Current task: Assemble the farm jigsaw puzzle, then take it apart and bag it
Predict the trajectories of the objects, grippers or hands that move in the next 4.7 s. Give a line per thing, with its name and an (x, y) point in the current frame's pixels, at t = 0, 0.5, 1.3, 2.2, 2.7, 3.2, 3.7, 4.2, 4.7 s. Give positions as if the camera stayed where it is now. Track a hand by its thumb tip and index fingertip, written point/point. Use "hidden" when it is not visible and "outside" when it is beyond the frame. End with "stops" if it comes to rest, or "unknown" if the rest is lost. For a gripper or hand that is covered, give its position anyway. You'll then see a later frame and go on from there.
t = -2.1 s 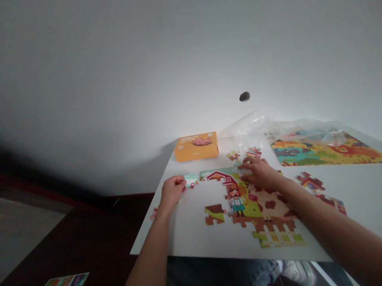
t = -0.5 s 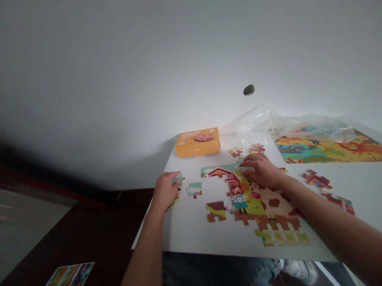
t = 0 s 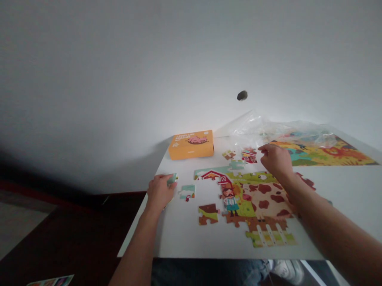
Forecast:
barn loft puzzle piece: (249, 153) (250, 154) (201, 184) (212, 180) (214, 180) (213, 181) (214, 180) stops
left hand: (175, 182)/(173, 175) (245, 209)/(245, 187) (199, 185)/(199, 182) (211, 186)/(211, 176) (213, 188)/(214, 183) (211, 189)/(213, 184) (213, 188)/(218, 185) (215, 192)/(216, 177) (230, 215)/(232, 186)
right hand: (265, 153)/(259, 149) (249, 161)/(249, 155) (233, 182)/(227, 171) (230, 187)/(222, 176) (226, 195)/(217, 185) (225, 197)/(219, 184) (228, 194)/(219, 181) (258, 158)/(254, 153) (301, 162)/(300, 157)

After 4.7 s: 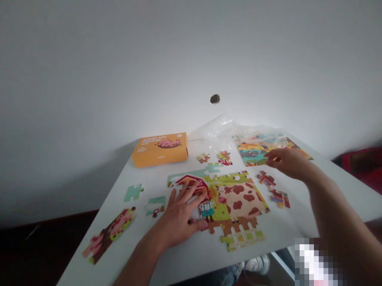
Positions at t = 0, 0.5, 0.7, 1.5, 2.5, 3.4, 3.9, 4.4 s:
red barn door puzzle piece: (266, 180) (263, 175) (255, 166) (195, 198) (194, 201) (198, 199) stops
barn window puzzle piece with blue birds: (279, 198) (279, 198) (279, 198) (279, 198) (279, 198) (283, 200) (179, 197) (181, 202)
left hand: (204, 225)/(206, 193) (202, 220)/(206, 192) (181, 188)/(185, 182) (184, 233)/(183, 201) (186, 214)/(190, 207) (186, 225)/(192, 196) (178, 199)/(183, 190) (175, 210)/(182, 196)
right hand: (265, 163)/(263, 158) (265, 179)/(270, 175) (252, 171)/(255, 168) (194, 194)/(193, 189) (197, 197)/(197, 202) (274, 198)/(272, 190) (184, 189)/(189, 192) (194, 181)/(197, 186)

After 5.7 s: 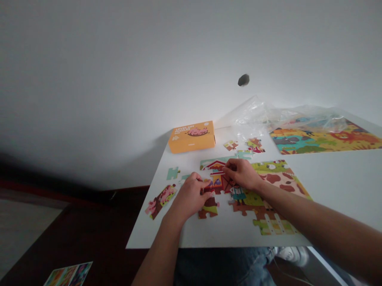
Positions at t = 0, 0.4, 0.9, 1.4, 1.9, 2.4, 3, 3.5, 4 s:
brown and lime green puzzle piece: (209, 208) (209, 208) (211, 208) (217, 201) (219, 199) (232, 198) (256, 196) (232, 189) (176, 181)
left hand: (211, 193)/(213, 182) (210, 193)/(211, 180) (209, 221)/(206, 203) (215, 210)/(214, 197) (217, 208)/(218, 193) (228, 207)/(229, 192) (256, 205)/(250, 187) (220, 181)/(225, 179) (169, 174)/(170, 173)
right hand: (224, 168)/(226, 173) (224, 169)/(226, 173) (224, 168)/(226, 173) (226, 161)/(230, 167) (228, 158)/(233, 162) (264, 152)/(267, 159) (265, 207)/(261, 219) (268, 224)/(260, 228) (270, 160)/(268, 164)

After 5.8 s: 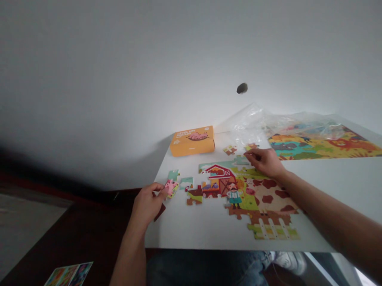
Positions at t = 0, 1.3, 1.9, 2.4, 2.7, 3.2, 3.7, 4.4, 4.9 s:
plain mint puzzle piece: (174, 175) (174, 175) (174, 175) (174, 175) (189, 172) (193, 173) (198, 176) (196, 174) (193, 173)
pink pig face puzzle piece: (169, 188) (231, 232) (191, 217) stops
mint sky edge puzzle piece: (241, 160) (241, 160) (241, 160) (241, 160) (241, 160) (241, 160) (241, 160) (243, 160) (266, 139)
left hand: (169, 188)/(166, 193) (228, 244)/(233, 221) (167, 205)/(162, 195) (180, 179)/(174, 178) (188, 176)/(185, 173) (189, 175)/(190, 176) (201, 176)/(198, 174) (198, 179)/(197, 168) (188, 191)/(195, 176)
right hand: (248, 156)/(246, 157) (246, 158)/(244, 159) (248, 159)/(246, 159) (251, 155)/(250, 155) (250, 154)/(250, 156) (250, 155)/(248, 156) (250, 155)/(248, 156) (247, 164)/(246, 156) (266, 141)/(270, 126)

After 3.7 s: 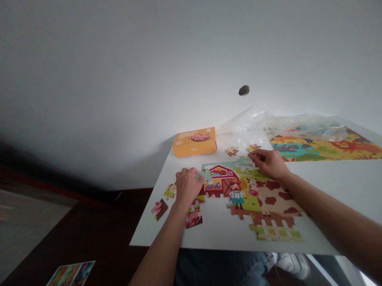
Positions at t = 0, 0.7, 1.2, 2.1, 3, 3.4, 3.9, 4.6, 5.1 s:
plain mint puzzle piece: (200, 176) (198, 175) (191, 178) stops
mint sky edge puzzle piece: (244, 161) (245, 161) (269, 140) (243, 162) stops
red puzzle piece with small white window: hidden hidden (257, 154) hidden (258, 153) (263, 159) (254, 157) (202, 179) (208, 179)
left hand: (203, 177)/(200, 175) (200, 180)/(199, 169) (190, 192)/(197, 177) (238, 182)/(241, 174) (239, 191)/(241, 172) (235, 190)/(238, 173) (235, 190)/(239, 173) (199, 177)/(202, 178) (212, 184)/(213, 177)
right hand: (252, 157)/(250, 158) (248, 166)/(248, 158) (268, 142)/(272, 128) (248, 160)/(247, 158) (263, 156)/(261, 151) (265, 165)/(264, 159) (257, 158)/(258, 153) (256, 190)/(243, 168) (258, 188)/(245, 167)

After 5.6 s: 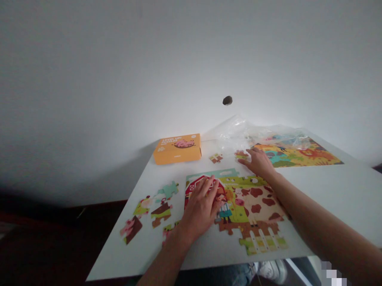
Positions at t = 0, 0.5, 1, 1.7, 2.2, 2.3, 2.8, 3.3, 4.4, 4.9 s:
lime green and tan puzzle piece: (242, 155) (242, 159) (246, 160) (214, 192) (199, 209) (203, 215) (204, 220) hidden (202, 215) (202, 215)
white fence puzzle piece: (216, 158) (216, 158) (216, 158) (216, 158) (216, 158) (216, 158) (216, 158) (216, 158) (289, 232) (284, 233)
left hand: (220, 201)/(220, 182) (225, 212)/(229, 192) (223, 211)/(228, 191) (217, 191)/(214, 192) (196, 207)/(194, 213) (199, 214)/(196, 222) (204, 230)/(215, 214) (219, 225)/(215, 221) (238, 235)/(249, 217) (253, 245)/(278, 229)
right hand: (240, 160)/(244, 154) (242, 163)/(239, 157) (244, 162)/(244, 154) (227, 171)/(223, 173) (228, 186)/(221, 173) (228, 186)/(221, 173) (228, 185)/(221, 173) (226, 168)/(220, 164) (298, 234)/(293, 230) (292, 237)/(287, 227)

